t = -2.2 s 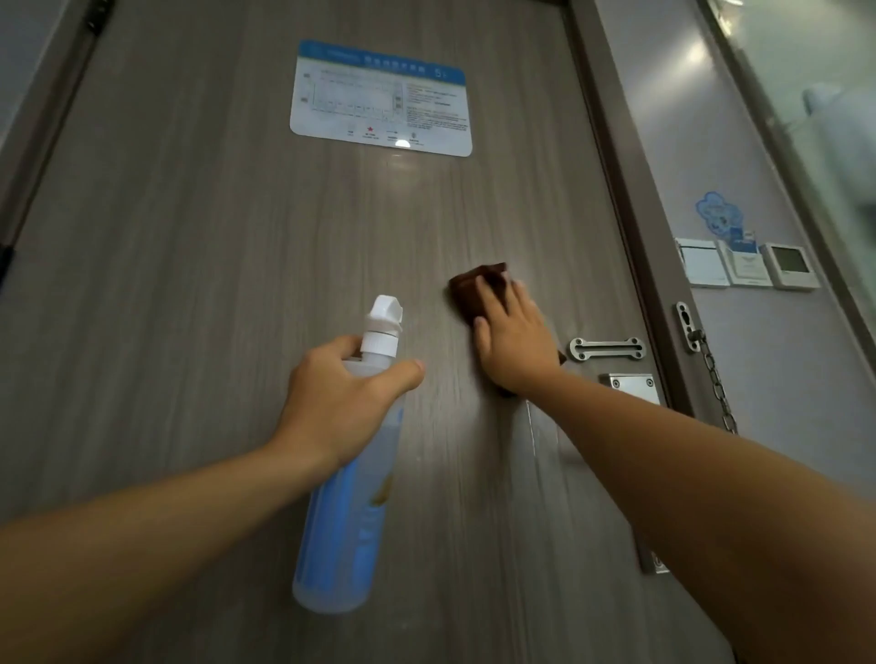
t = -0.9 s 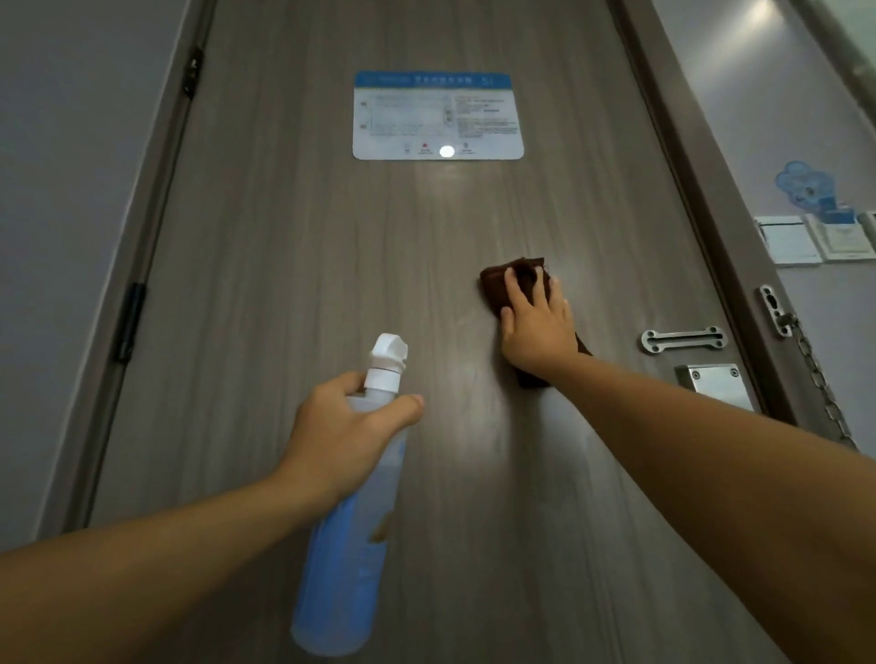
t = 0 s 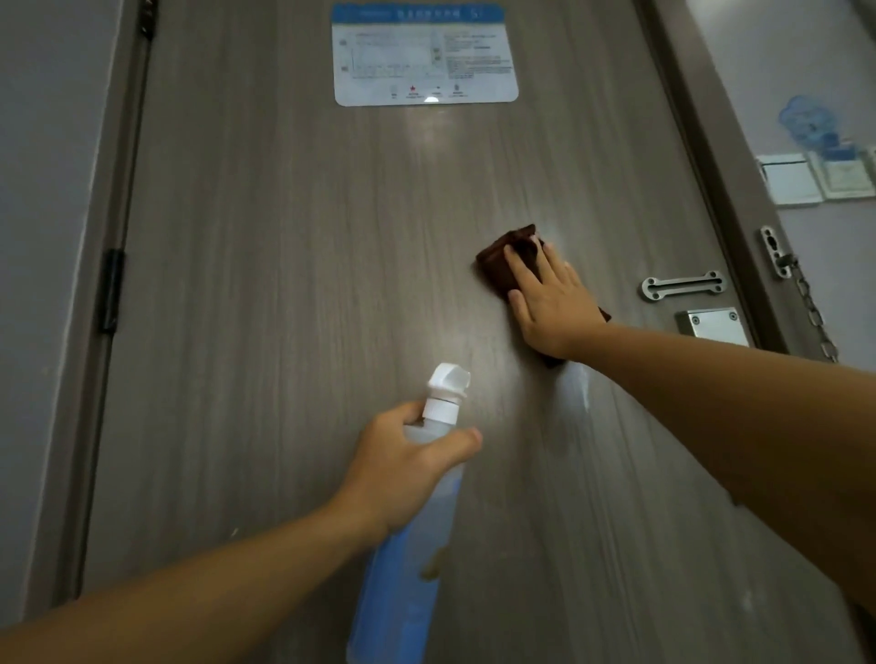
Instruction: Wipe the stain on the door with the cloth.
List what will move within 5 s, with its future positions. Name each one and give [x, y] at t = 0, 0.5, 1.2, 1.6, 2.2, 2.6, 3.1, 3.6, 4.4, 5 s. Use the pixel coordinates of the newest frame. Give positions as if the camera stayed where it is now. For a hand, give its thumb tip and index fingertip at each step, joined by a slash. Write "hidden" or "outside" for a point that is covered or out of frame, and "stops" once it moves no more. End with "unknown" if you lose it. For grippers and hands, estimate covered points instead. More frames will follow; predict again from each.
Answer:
spray bottle with blue liquid: [415, 537] [414, 520] [441, 505] [445, 491] [453, 479] [467, 478] [495, 475] [477, 483] [514, 524] [503, 552]
dark brown cloth: [523, 274] [512, 374] [523, 347] [550, 377] [552, 359] [614, 327] [641, 360] [658, 347] [675, 404] [681, 458]
left hand: [479, 435]/[453, 446] [477, 425]/[452, 430] [499, 404]/[471, 415] [504, 392]/[475, 403] [515, 404]/[488, 402] [534, 400]/[502, 399] [555, 403]/[526, 403] [549, 407]/[512, 406] [579, 434]/[542, 435] [565, 448]/[525, 453]
right hand: [511, 290]/[513, 246] [503, 406]/[488, 355] [505, 368]/[511, 320] [547, 402]/[545, 349] [553, 400]/[541, 348] [591, 347]/[618, 299] [623, 386]/[637, 338] [645, 372]/[659, 323] [653, 414]/[679, 369] [652, 473]/[682, 427]

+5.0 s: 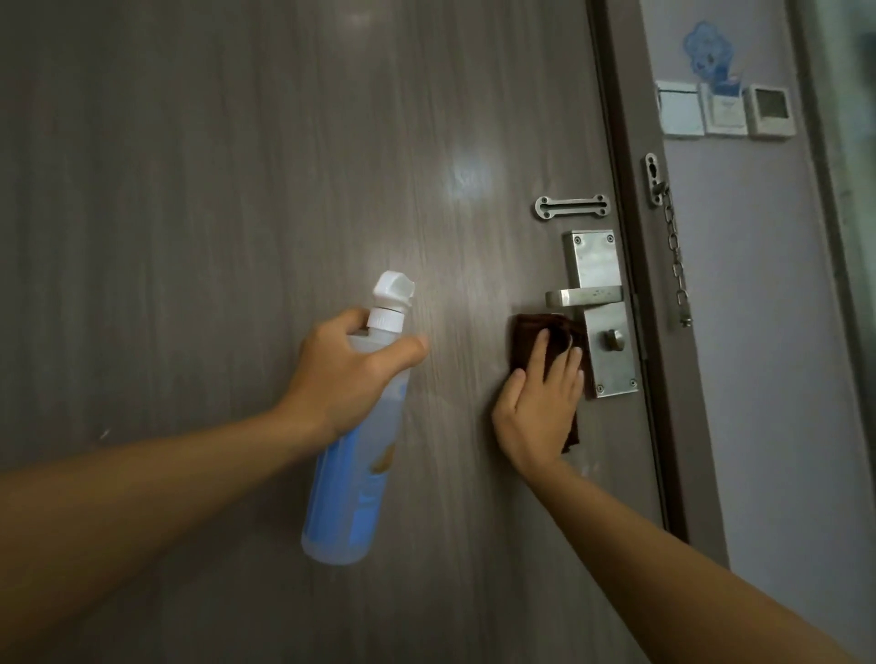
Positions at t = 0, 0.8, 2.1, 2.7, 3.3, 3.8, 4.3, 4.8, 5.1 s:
spray bottle with blue liquid: [364, 430] [389, 478] [592, 620] [599, 610] [594, 605] [570, 605] [550, 602] stops
dark brown cloth: [546, 359] [524, 381] [694, 482] [703, 489] [630, 445] [621, 448] [603, 460] [608, 458] [640, 447]
left hand: [423, 339]/[395, 348] [437, 397]/[419, 398] [625, 537]/[602, 542] [629, 533]/[605, 538] [621, 533]/[594, 533] [599, 548]/[577, 533] [575, 544]/[553, 522] [567, 530]/[550, 512] [566, 524]/[548, 518]
right hand: [521, 372]/[552, 333] [511, 407]/[520, 364] [713, 471]/[722, 447] [727, 482]/[737, 457] [622, 460]/[635, 422] [609, 469]/[623, 426] [598, 489]/[604, 443] [595, 488]/[608, 440] [616, 458]/[648, 423]

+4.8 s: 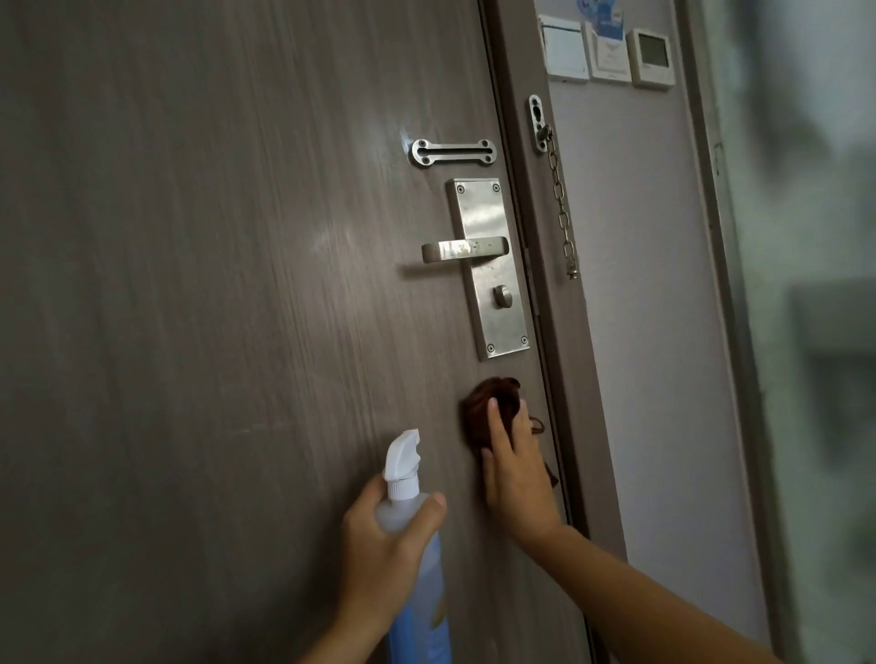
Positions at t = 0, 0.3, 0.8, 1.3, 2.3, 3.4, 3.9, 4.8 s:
spray bottle with blue liquid: [418, 568] [417, 574] [411, 578] [352, 593] [136, 655] outside outside outside
dark brown cloth: [497, 419] [530, 404] [533, 406] [485, 421] [322, 393] [240, 386] [200, 382] outside
left hand: [441, 501]/[428, 483] [438, 494]/[426, 489] [434, 489]/[419, 490] [377, 491]/[361, 499] [177, 544]/[168, 536] [59, 533]/[50, 540] outside outside
right hand: [485, 451]/[497, 400] [508, 418]/[537, 380] [512, 417]/[543, 382] [460, 435]/[495, 402] [291, 413]/[321, 361] [243, 424]/[226, 368] [165, 415]/[190, 347] outside

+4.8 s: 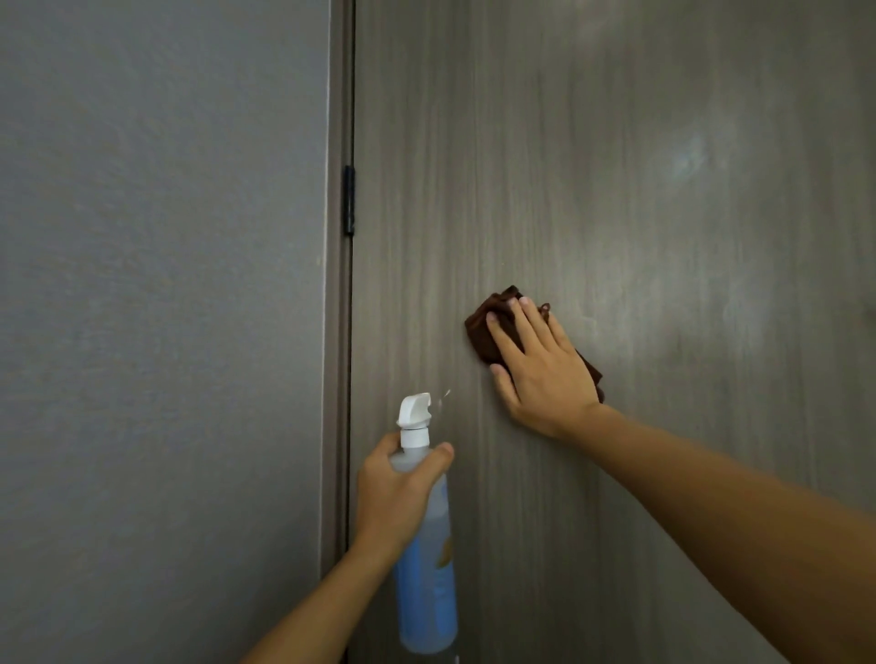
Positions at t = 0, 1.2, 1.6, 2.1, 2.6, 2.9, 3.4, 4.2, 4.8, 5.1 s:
spray bottle with blue liquid: [426, 531] [368, 555] [364, 556] [361, 538] [364, 540] [354, 521] [342, 533] [338, 558] [351, 658] outside
dark brown cloth: [515, 335] [479, 345] [459, 366] [467, 272] [440, 412] [405, 295] [433, 431] [425, 457] [435, 377] [416, 478]
left hand: [449, 450]/[434, 458] [407, 475]/[391, 474] [397, 471]/[385, 473] [396, 463]/[382, 460] [392, 457]/[375, 450] [386, 449]/[367, 447] [377, 450]/[361, 432] [374, 469]/[354, 458] [382, 566]/[362, 554] [388, 593]/[365, 567]
right hand: [497, 362]/[500, 312] [477, 367]/[460, 330] [448, 389]/[438, 345] [449, 290]/[450, 247] [438, 442]/[418, 399] [387, 310]/[388, 268] [396, 472]/[384, 436] [396, 486]/[387, 450] [418, 397]/[411, 352] [400, 505]/[387, 460]

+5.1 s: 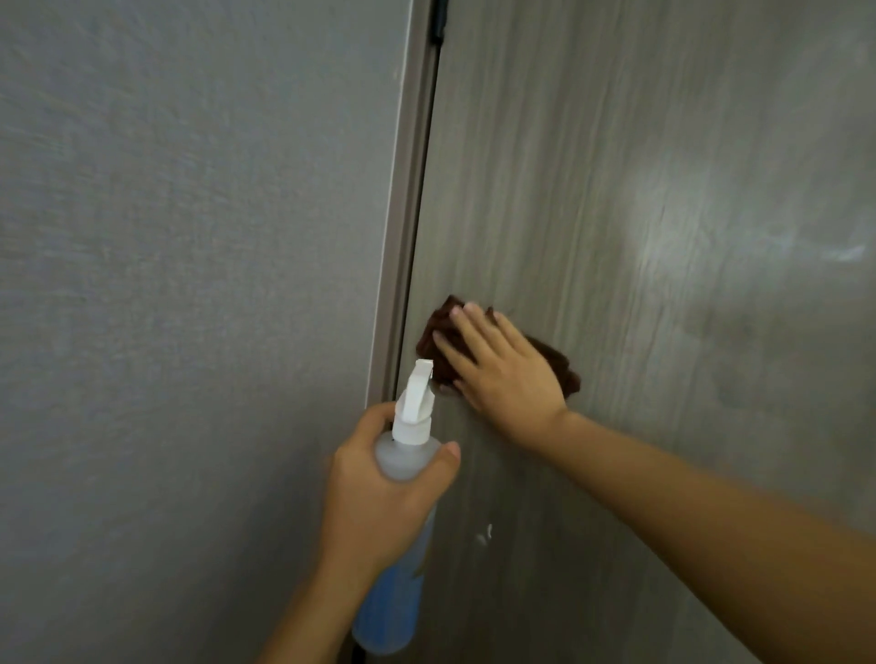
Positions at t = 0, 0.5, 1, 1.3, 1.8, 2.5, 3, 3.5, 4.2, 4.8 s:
spray bottle with blue liquid: [401, 520] [403, 572] [398, 595] [410, 618] outside outside outside outside outside [420, 663]
dark brown cloth: [476, 352] [514, 264] [454, 406] [538, 253] [519, 364] [519, 383] [541, 424] [521, 511] [500, 567] [532, 515]
left hand: [451, 446]/[424, 420] [450, 492]/[424, 473] [440, 506]/[414, 475] [452, 533]/[431, 517] [506, 646]/[489, 631] [512, 637]/[490, 617] [474, 604]/[454, 572] [446, 585]/[427, 567] [462, 610]/[444, 577] [460, 597]/[444, 575]
right hand: [455, 376]/[447, 328] [491, 285]/[499, 228] [437, 432]/[416, 393] [517, 275]/[524, 219] [500, 383]/[498, 332] [501, 400]/[498, 353] [525, 442]/[525, 394] [512, 519]/[499, 480] [496, 578]/[474, 542] [512, 527]/[524, 482]

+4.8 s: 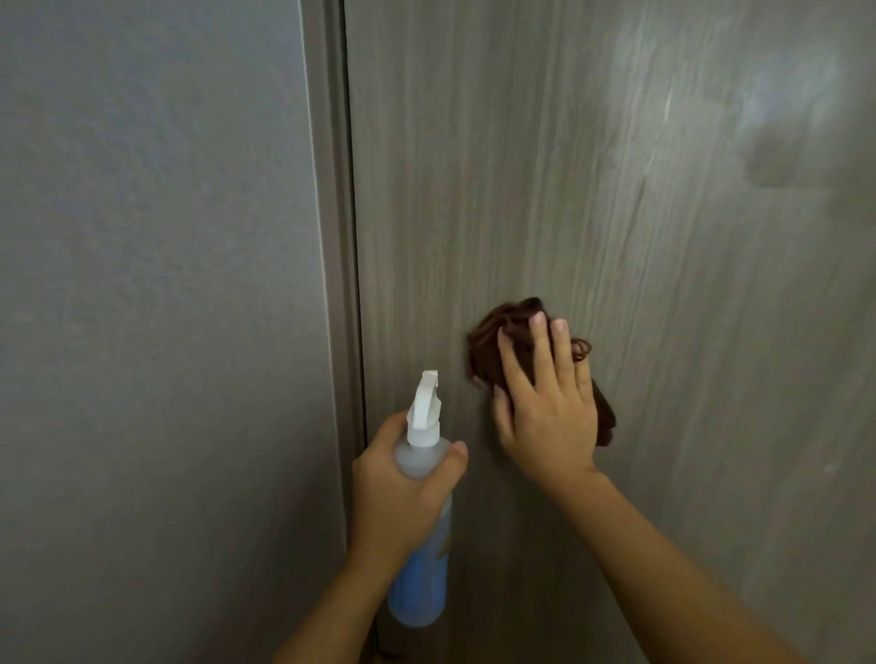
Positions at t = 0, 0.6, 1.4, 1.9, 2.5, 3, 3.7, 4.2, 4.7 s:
spray bottle with blue liquid: [423, 512] [388, 528] [354, 532] [401, 519] [473, 535] [528, 520] [545, 589] [566, 611] [568, 641]
dark brown cloth: [527, 361] [465, 257] [431, 304] [490, 422] [554, 275] [576, 332] [656, 384] [647, 440] [649, 463]
left hand: [458, 445]/[438, 430] [420, 447]/[401, 448] [386, 447]/[370, 450] [436, 436]/[418, 412] [518, 460]/[492, 454] [566, 458]/[542, 438] [589, 536]/[562, 508] [610, 566]/[584, 538] [620, 589]/[585, 564]
right hand: [507, 378]/[515, 328] [445, 284]/[447, 218] [419, 327]/[403, 269] [452, 446]/[416, 411] [534, 301]/[538, 241] [566, 355]/[549, 311] [633, 398]/[655, 350] [623, 450]/[647, 409] [625, 473]/[643, 434]

